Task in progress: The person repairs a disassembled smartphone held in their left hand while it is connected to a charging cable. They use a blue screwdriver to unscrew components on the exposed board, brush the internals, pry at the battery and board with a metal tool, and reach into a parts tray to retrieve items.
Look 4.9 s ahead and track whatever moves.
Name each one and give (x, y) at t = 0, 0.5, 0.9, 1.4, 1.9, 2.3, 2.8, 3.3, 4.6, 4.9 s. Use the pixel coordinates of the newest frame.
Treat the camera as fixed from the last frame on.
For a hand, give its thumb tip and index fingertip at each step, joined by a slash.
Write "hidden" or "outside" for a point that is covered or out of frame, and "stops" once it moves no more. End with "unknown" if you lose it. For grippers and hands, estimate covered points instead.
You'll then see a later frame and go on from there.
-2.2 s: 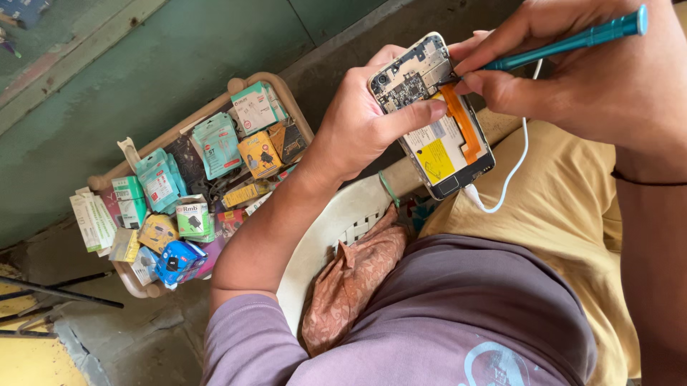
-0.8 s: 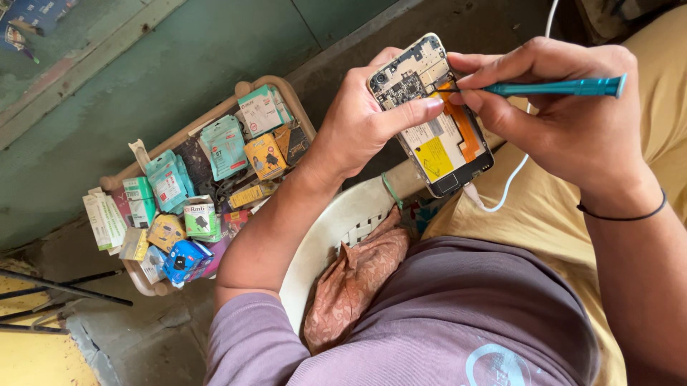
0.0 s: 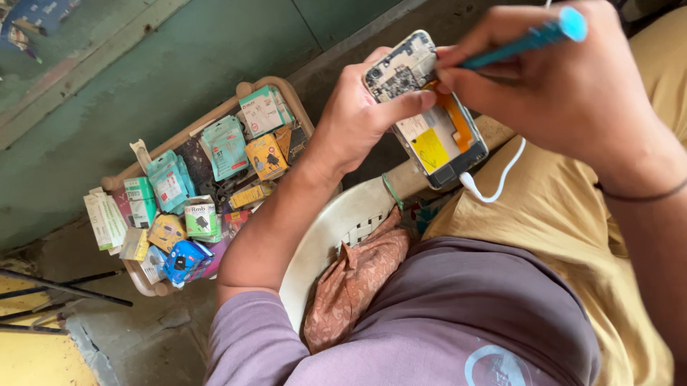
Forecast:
blue screwdriver: (510, 48) (492, 42) (504, 40) (492, 53) (523, 49) (506, 68) (501, 71) (482, 45) (583, 42) (583, 185)
white charging cable: (511, 165) (500, 180) (494, 190) (491, 194) (499, 196) (490, 200) (490, 200) (484, 193) (518, 149) (527, 100)
left hand: (428, 102)/(429, 67) (426, 99)/(427, 67) (424, 100)/(430, 63) (427, 95)/(426, 65) (438, 102)/(432, 71) (438, 105)/(430, 80) (438, 108)/(428, 82) (430, 103)/(421, 76) (430, 93)/(426, 73) (422, 86)/(422, 67)
right hand: (456, 78)/(455, 62) (446, 73)/(452, 62) (438, 56)/(441, 52) (451, 76)/(457, 66) (456, 55)/(457, 46) (447, 67)/(449, 55) (442, 73)/(445, 54) (418, 54)/(435, 44) (540, 38)/(527, 55) (532, 150)/(534, 145)

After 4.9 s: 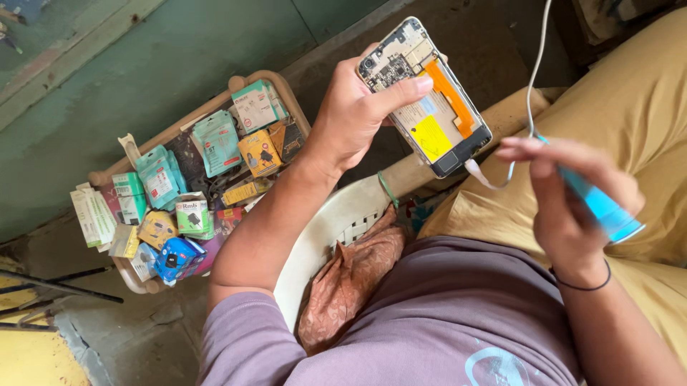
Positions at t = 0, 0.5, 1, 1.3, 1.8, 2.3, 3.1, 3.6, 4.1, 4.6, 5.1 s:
disassembled smartphone: (425, 98) (431, 99) (452, 90) (465, 98) (447, 81) (439, 77) (428, 74) stops
blue screwdriver: (585, 191) (505, 185) (542, 171) (542, 171) (598, 123) (518, 28) (502, 29) (485, 22) (494, 21) (506, 36) (511, 34)
white charging cable: (529, 102) (552, 99) (559, 59) (541, 70) (531, 57) (513, 108) (501, 107) (496, 134) (505, 124) (488, 133) (492, 140)
left hand: (422, 85)/(422, 66) (423, 85)/(428, 71) (386, 41)/(431, 47) (394, 47)/(435, 34) (387, 41)/(411, 37) (392, 40)/(402, 41) (384, 38)/(396, 40) (391, 38)/(399, 45) (392, 37)/(400, 47) (394, 32)/(402, 44) (391, 38)/(401, 46)
right hand: (534, 154)/(536, 148) (480, 157)/(478, 152) (499, 134)/(514, 123) (495, 137)/(515, 131) (560, 107)/(560, 78) (487, 36)/(469, 38) (472, 33)/(459, 40) (452, 29)/(453, 40) (474, 26)/(465, 39) (449, 51)/(453, 55) (444, 46)/(451, 59)

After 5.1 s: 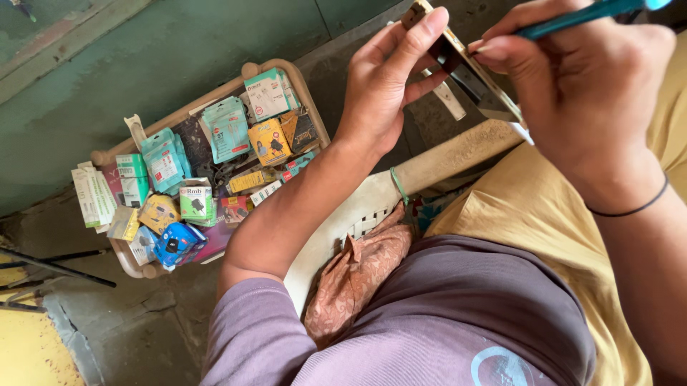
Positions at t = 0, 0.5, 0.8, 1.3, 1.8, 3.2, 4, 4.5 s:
disassembled smartphone: (465, 64) (467, 63) (464, 63) (459, 67) (456, 64) (471, 65) (477, 55) (486, 63)
blue screwdriver: (569, 20) (560, 13) (536, 31) (522, 33) (513, 24) (551, 31) (554, 22) outside
white charging cable: (525, 135) (539, 104) (524, 101) (517, 102) (513, 100) (524, 113) (530, 112) (557, 71)
left hand: (431, 24)/(437, 35) (435, 30)/(436, 22) (441, 37)/(432, 19) (440, 41)/(430, 19) (442, 29)/(433, 17) (463, 11)/(453, 15) (459, 5)/(454, 8) (474, 8)/(464, 17)
right hand: (495, 31)/(500, 45) (508, 33)/(509, 32) (493, 67)/(497, 55) (490, 70)/(486, 60) (485, 62)/(489, 57) (500, 50)/(512, 50) (507, 31)/(517, 34) (675, 39)/(602, 61)

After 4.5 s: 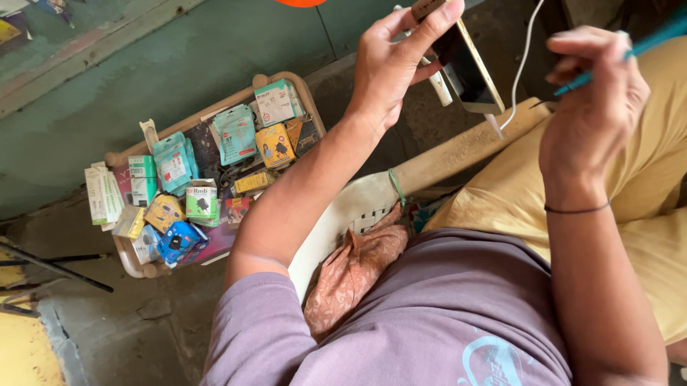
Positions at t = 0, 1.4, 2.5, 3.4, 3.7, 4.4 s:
disassembled smartphone: (464, 58) (451, 56) (428, 48) (391, 60) stops
blue screwdriver: (628, 54) (552, 141) (571, 145) (508, 149) (496, 149) (509, 137)
white charging cable: (522, 64) (528, 66) (577, 35) (534, 84) (523, 90) (529, 92)
left hand: (450, 10)/(446, 22) (423, 9)/(430, 24) (369, 2)/outside (327, 10)/outside (325, 7)/outside (326, 8)/outside
right hand: (612, 36)/(558, 56) (520, 121)/(519, 125) (551, 131)/(542, 123) (497, 145)/(502, 134) (487, 145)/(488, 136) (491, 129)/(498, 124)

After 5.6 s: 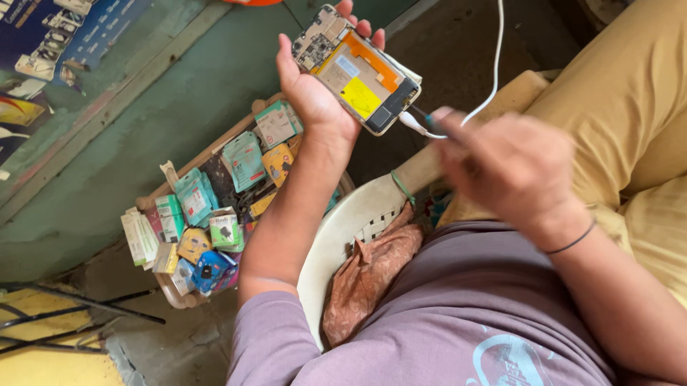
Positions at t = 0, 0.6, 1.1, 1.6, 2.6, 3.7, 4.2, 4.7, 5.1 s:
disassembled smartphone: (356, 70) (359, 68) (359, 71) (352, 80) (346, 77) (340, 81) (344, 78) (341, 84) (346, 81)
blue screwdriver: (451, 133) (453, 129) (458, 131) (484, 131) hidden hidden hidden hidden hidden
right hand: (440, 140)/(443, 112) (439, 136)/(454, 104) (440, 134)/(450, 108) (484, 142)/(479, 128) unknown

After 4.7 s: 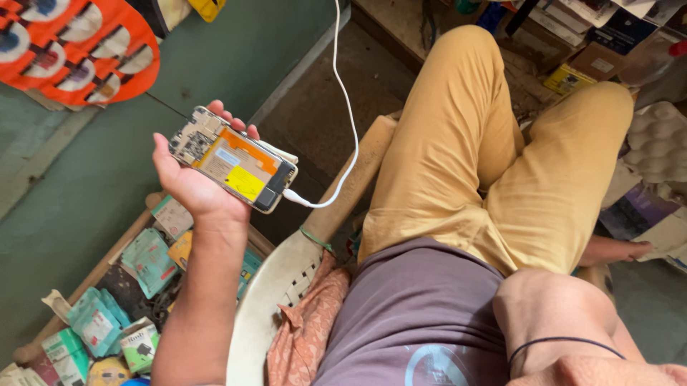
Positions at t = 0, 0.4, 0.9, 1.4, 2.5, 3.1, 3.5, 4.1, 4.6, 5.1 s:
disassembled smartphone: (233, 160) (237, 156) (261, 150) (266, 153) (269, 158) (274, 162) (284, 170) (294, 174) (296, 172) (292, 165)
blue screwdriver: hidden hidden (346, 106) (267, 136) (240, 133) (242, 143) (245, 130) (254, 130) (256, 130) (298, 96)
white charging cable: (353, 123) (356, 122) (362, 177) (342, 71) (342, 87) (350, 96) (353, 94) (350, 86) (354, 91) (362, 151)
left hand: (155, 135)/(212, 106) (158, 131)/(218, 103) (182, 125)/(239, 97) (186, 126)/(241, 100) (190, 123)/(246, 103) (198, 124)/(243, 110) (213, 119)/(251, 129) (233, 121)/(275, 121) (237, 118)/(275, 121) (229, 115)/(290, 110)

